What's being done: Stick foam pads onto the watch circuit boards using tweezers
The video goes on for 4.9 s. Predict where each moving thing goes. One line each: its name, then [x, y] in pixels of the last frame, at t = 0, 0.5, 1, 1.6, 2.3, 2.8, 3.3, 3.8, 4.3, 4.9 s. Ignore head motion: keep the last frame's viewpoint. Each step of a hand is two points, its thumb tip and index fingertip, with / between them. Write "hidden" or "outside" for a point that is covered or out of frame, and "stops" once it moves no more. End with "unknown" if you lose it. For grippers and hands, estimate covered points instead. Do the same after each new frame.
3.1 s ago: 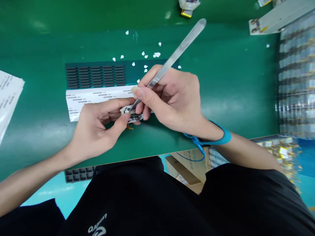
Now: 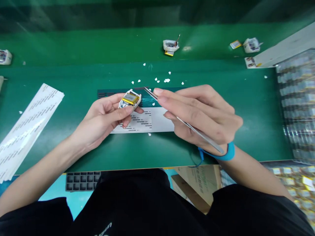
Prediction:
metal tweezers: [182, 121] [186, 131] [175, 136] [165, 141] [164, 143] [164, 137] [159, 132] [151, 132] [171, 114] [164, 130]
white watch case with circuit board and battery: [130, 101] [98, 76] [127, 98] [121, 103] [121, 107] [122, 105] [103, 60] [86, 52] stops
white watch case with circuit board and battery: [170, 46] [170, 46] [170, 46] [170, 46] [170, 46] [170, 46] [170, 46] [162, 73] [153, 100] [137, 114]
small black foam pad: [139, 88] [139, 96] [134, 105] [129, 113] [129, 117] hidden hidden hidden hidden hidden
left hand: [134, 107]/[140, 101] [106, 88]/[114, 85] [132, 99]/[127, 109] [128, 104]/[116, 107] [132, 107]/[122, 109] [138, 105]/[131, 94] [117, 69]/[97, 53] unknown
right hand: [160, 114]/[146, 103] [157, 126]/[145, 109] unknown

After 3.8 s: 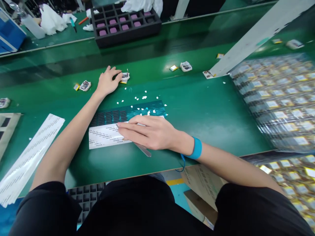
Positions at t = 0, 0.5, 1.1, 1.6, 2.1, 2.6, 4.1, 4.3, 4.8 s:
metal tweezers: [134, 140] [144, 124] [143, 137] [143, 130] [143, 137] [143, 134] [150, 107] [151, 104] [148, 105]
white watch case with circuit board and battery: [125, 96] [122, 115] [119, 127] [117, 127] [123, 135] [122, 135] [122, 135] [123, 134] [122, 132]
right hand: [126, 133]/[121, 131] [131, 118]/[129, 112] [129, 125]/[126, 123] [136, 121]/[126, 124] [136, 123]/[128, 125] [136, 123]/[129, 127] [136, 95]/[143, 120] [135, 95]/[143, 120] [132, 97]/[142, 115]

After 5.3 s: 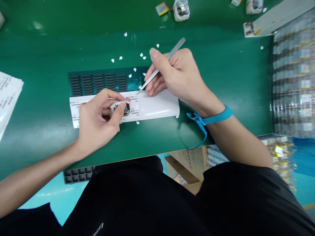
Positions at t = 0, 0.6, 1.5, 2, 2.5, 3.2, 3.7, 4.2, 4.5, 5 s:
metal tweezers: [161, 66] [159, 68] [161, 69] [160, 68] [161, 69] [148, 68] [168, 56] [149, 106] [142, 113] [143, 118]
white watch case with circuit board and battery: [121, 108] [120, 109] [127, 106] [128, 108] [127, 111] [116, 94] [113, 96] [90, 68] [95, 80] [96, 82]
small black foam pad: hidden hidden hidden hidden hidden hidden [124, 26] [104, 77] [101, 93] [102, 96]
left hand: [128, 101]/[125, 104] [129, 101]/[127, 104] [132, 117]/[142, 95] [133, 119]/[144, 92] [129, 112]/[138, 99] [117, 96]/[125, 91] [110, 88]/[118, 85] [94, 70]/[87, 73] [99, 80]/[85, 90] [104, 86]/[87, 94]
right hand: [139, 48]/[146, 83] [137, 52]/[145, 84] [138, 77]/[140, 89] [134, 71]/[139, 91] [132, 80]/[135, 95] [136, 71]/[132, 82] [155, 53]/[138, 39] [135, 101]/[117, 102] [128, 107]/[115, 108] [132, 111]/[118, 108]

